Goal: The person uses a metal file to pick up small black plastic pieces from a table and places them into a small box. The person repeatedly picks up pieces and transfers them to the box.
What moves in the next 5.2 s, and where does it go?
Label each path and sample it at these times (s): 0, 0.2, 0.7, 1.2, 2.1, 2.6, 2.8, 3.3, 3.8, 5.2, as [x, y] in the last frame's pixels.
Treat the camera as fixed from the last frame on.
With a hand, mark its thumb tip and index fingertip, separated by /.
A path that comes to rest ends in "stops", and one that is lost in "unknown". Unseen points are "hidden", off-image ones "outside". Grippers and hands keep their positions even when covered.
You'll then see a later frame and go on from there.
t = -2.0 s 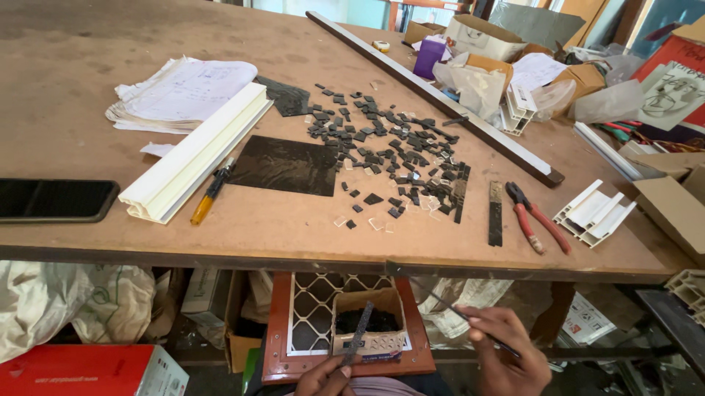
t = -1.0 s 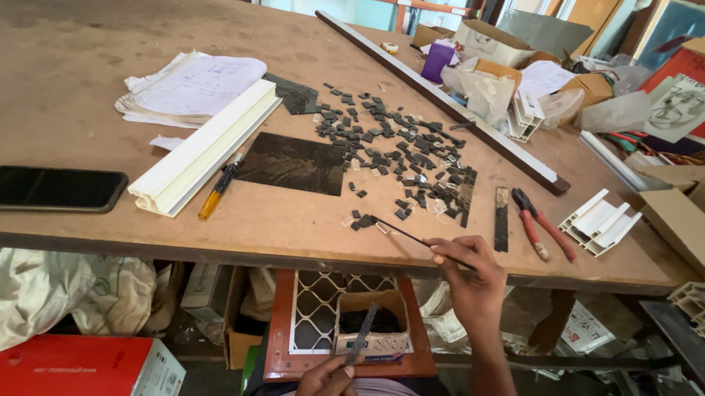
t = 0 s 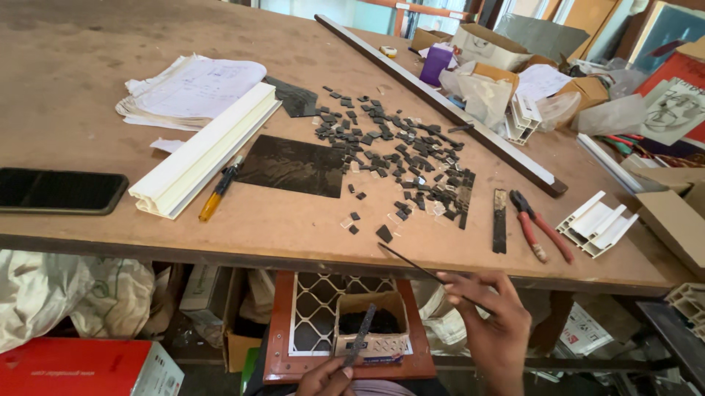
thin dark metal file: [435, 277] [437, 259] [445, 303] [484, 278] [479, 230] [470, 235] [465, 259] [462, 264] [441, 262] [456, 232]
small black plastic piece: [384, 233] [384, 233] [401, 256] hidden hidden hidden hidden hidden hidden hidden
right hand: [448, 295]/[451, 284] [446, 279]/[449, 266] [457, 322]/[458, 312] [496, 306]/[500, 295] [485, 247]/[490, 235] [478, 255]/[476, 241] [472, 277]/[476, 263] [465, 290]/[474, 277] [442, 282]/[449, 271] [464, 251]/[464, 238]

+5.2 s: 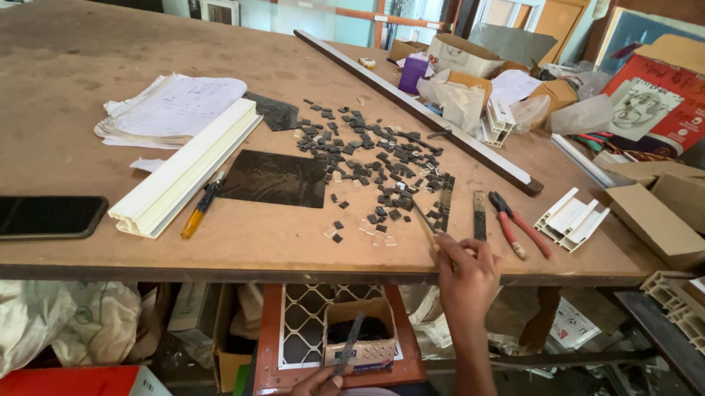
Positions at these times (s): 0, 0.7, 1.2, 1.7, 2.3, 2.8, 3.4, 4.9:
thin dark metal file: [433, 232] [403, 262] [394, 276] [418, 254] [401, 273] [403, 255] [415, 273] [397, 281]
small black plastic piece: hidden [364, 222] [367, 222] [367, 222] [363, 232] [364, 237] [364, 237] hidden
right hand: [441, 250]/[440, 237] [419, 289]/[418, 269] [410, 305]/[412, 289] [424, 272]/[428, 257] [418, 304]/[413, 293] [419, 277]/[413, 264] [433, 299]/[427, 285] [414, 307]/[413, 289]

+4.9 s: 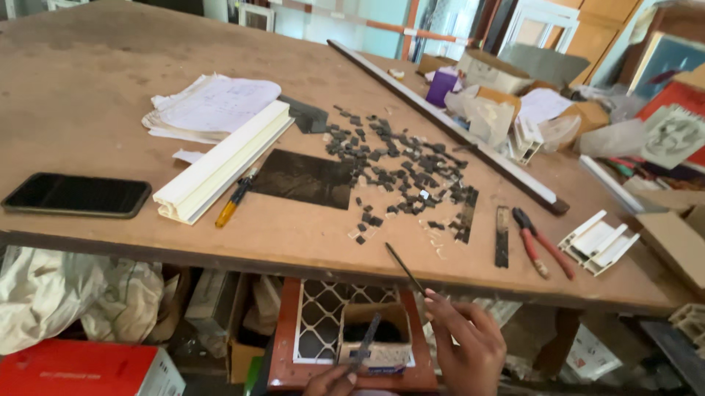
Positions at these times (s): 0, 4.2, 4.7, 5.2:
thin dark metal file: [419, 286] [420, 285] [419, 289] [434, 276]
right hand: [433, 313]/[434, 295] [440, 299]/[440, 289] [424, 306]/[428, 296] [436, 288]/[445, 278]

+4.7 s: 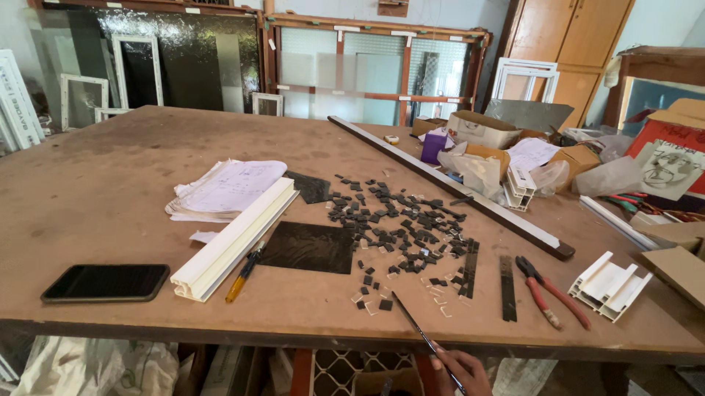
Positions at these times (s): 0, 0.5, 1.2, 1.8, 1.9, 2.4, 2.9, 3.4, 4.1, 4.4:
thin dark metal file: [427, 341] [429, 325] [431, 332] [447, 343] [451, 347] [464, 325] [454, 307] [460, 298] [425, 303] [425, 291]
right hand: [435, 360]/[438, 348] [432, 338]/[440, 326] [440, 348]/[448, 334] [474, 363]/[468, 351] [477, 368]/[472, 356] [478, 342]/[482, 329] [463, 322]/[469, 309] [467, 315]/[475, 302] [423, 314]/[429, 302] [424, 303]/[430, 289]

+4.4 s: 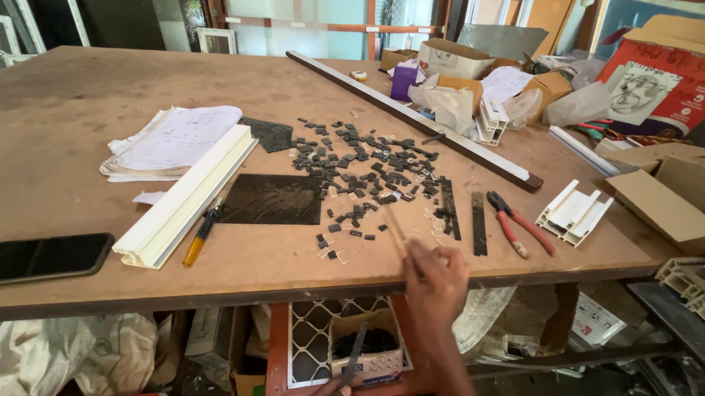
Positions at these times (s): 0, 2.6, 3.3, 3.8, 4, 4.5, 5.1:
thin dark metal file: [403, 242] [431, 217] [430, 244] [411, 235] [409, 244] [383, 276] [364, 273]
small black plastic piece: hidden [378, 225] [378, 225] [378, 225] [378, 228] [384, 239] [384, 239]
right hand: [402, 253]/[408, 239] [439, 232]/[440, 221] [433, 252]/[441, 237] [419, 249]/[421, 236] [420, 260]/[420, 247] [387, 297]/[386, 287] [369, 301]/[372, 293]

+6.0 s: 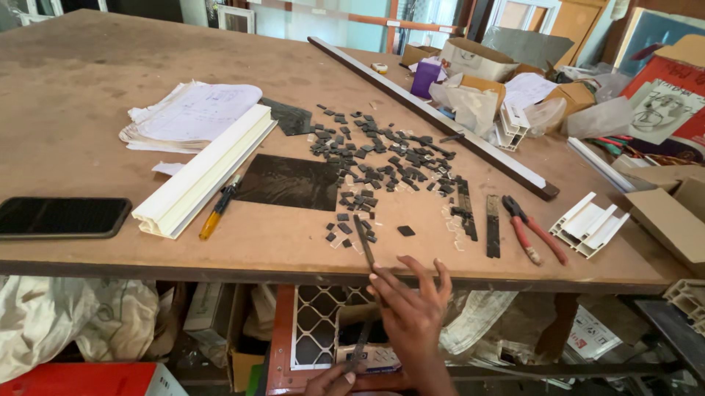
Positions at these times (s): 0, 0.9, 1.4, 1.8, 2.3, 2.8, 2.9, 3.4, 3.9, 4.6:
thin dark metal file: [369, 259] [380, 243] [434, 256] [439, 288] [477, 245] [463, 227] [476, 238] [456, 280] [459, 205] [445, 271]
small black plastic piece: [405, 231] [405, 231] [405, 231] [404, 256] hidden hidden hidden hidden hidden hidden
small black plastic piece: hidden hidden hidden hidden hidden [443, 216] [412, 247] stops
right hand: [369, 288]/[370, 276] [377, 265]/[380, 254] [435, 281]/[441, 267] [450, 323]/[455, 308] [481, 264]/[485, 249] [485, 246]/[485, 230] [490, 264]/[493, 247] [466, 308]/[474, 293] [467, 220]/[469, 206] [447, 307]/[452, 295]

